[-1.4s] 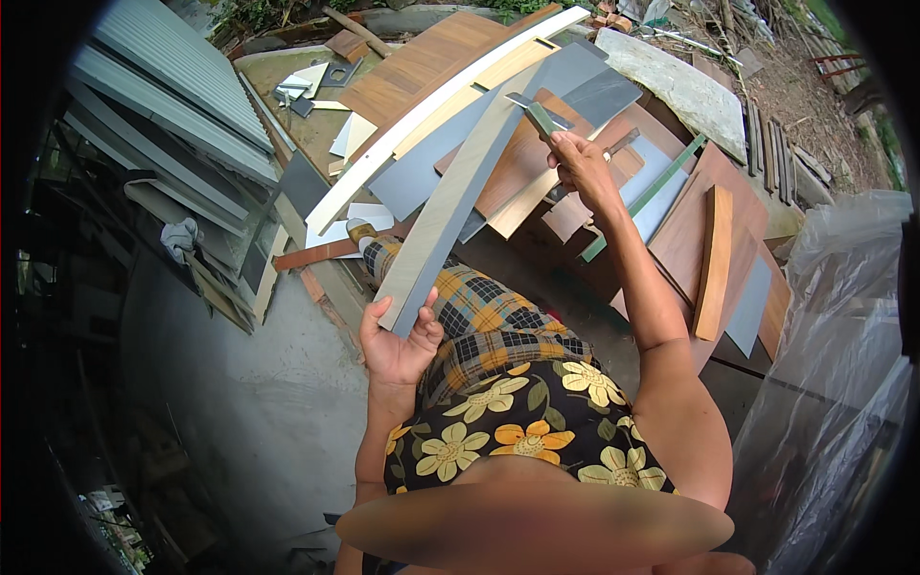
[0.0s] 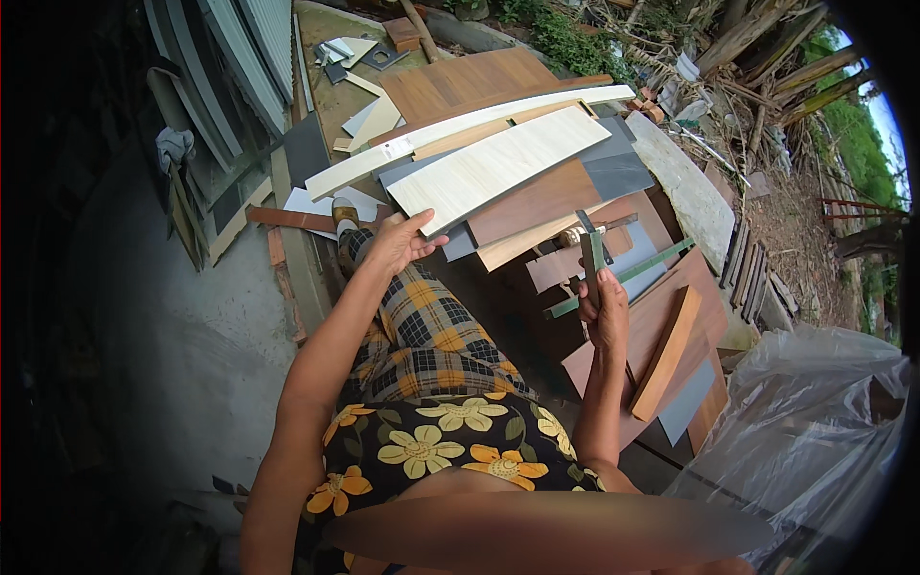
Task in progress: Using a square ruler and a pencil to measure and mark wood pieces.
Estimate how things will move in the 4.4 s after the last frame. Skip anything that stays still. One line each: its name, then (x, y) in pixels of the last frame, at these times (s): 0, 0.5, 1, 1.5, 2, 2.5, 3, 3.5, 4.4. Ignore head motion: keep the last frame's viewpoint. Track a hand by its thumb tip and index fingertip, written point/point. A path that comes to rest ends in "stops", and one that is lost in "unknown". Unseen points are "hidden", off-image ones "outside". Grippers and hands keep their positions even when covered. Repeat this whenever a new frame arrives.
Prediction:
pale wood-grain board with grey edge: (500, 164) (498, 165) (533, 215) (535, 217) (504, 232) (474, 210) (492, 218) (492, 218) (476, 203)
try square with green handle: (592, 249) (553, 247) (562, 235) (584, 230) (611, 231) (602, 219) (616, 149) (589, 165) (427, 311)
left hand: (432, 210)/(434, 215) (421, 209)/(420, 209) (452, 253)/(447, 248) (460, 252)/(458, 246) (417, 268)/(416, 246) (374, 289)/(369, 265) (405, 306)/(401, 292) (405, 307)/(398, 291) (387, 284)/(384, 265)
right hand: (602, 270)/(584, 265) (564, 266)/(552, 273) (565, 258)/(557, 255) (585, 254)/(576, 248) (607, 255)/(600, 243) (599, 239)/(589, 231) (620, 158)/(606, 168) (596, 181)/(587, 194) (450, 342)/(432, 315)

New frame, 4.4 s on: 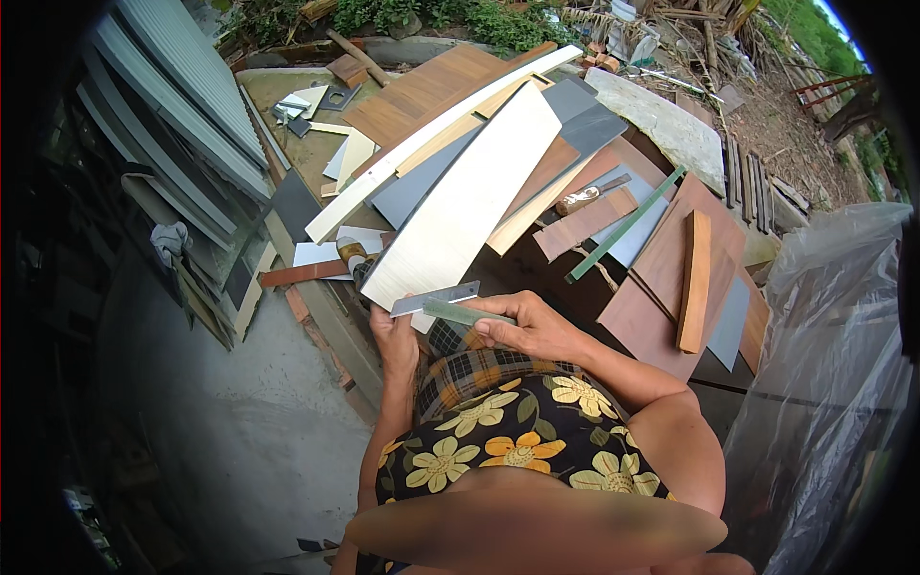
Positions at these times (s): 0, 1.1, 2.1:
pale wood-grain board with grey edge: (464, 197) (499, 168) (500, 173)
try square with green handle: (447, 306) (642, 205) (660, 212)
left hand: (407, 298)/(398, 282) (429, 238)/(418, 236) (429, 262)/(410, 247)
right hand: (477, 328)/(454, 309) (635, 230)/(650, 209) (648, 228)/(663, 217)

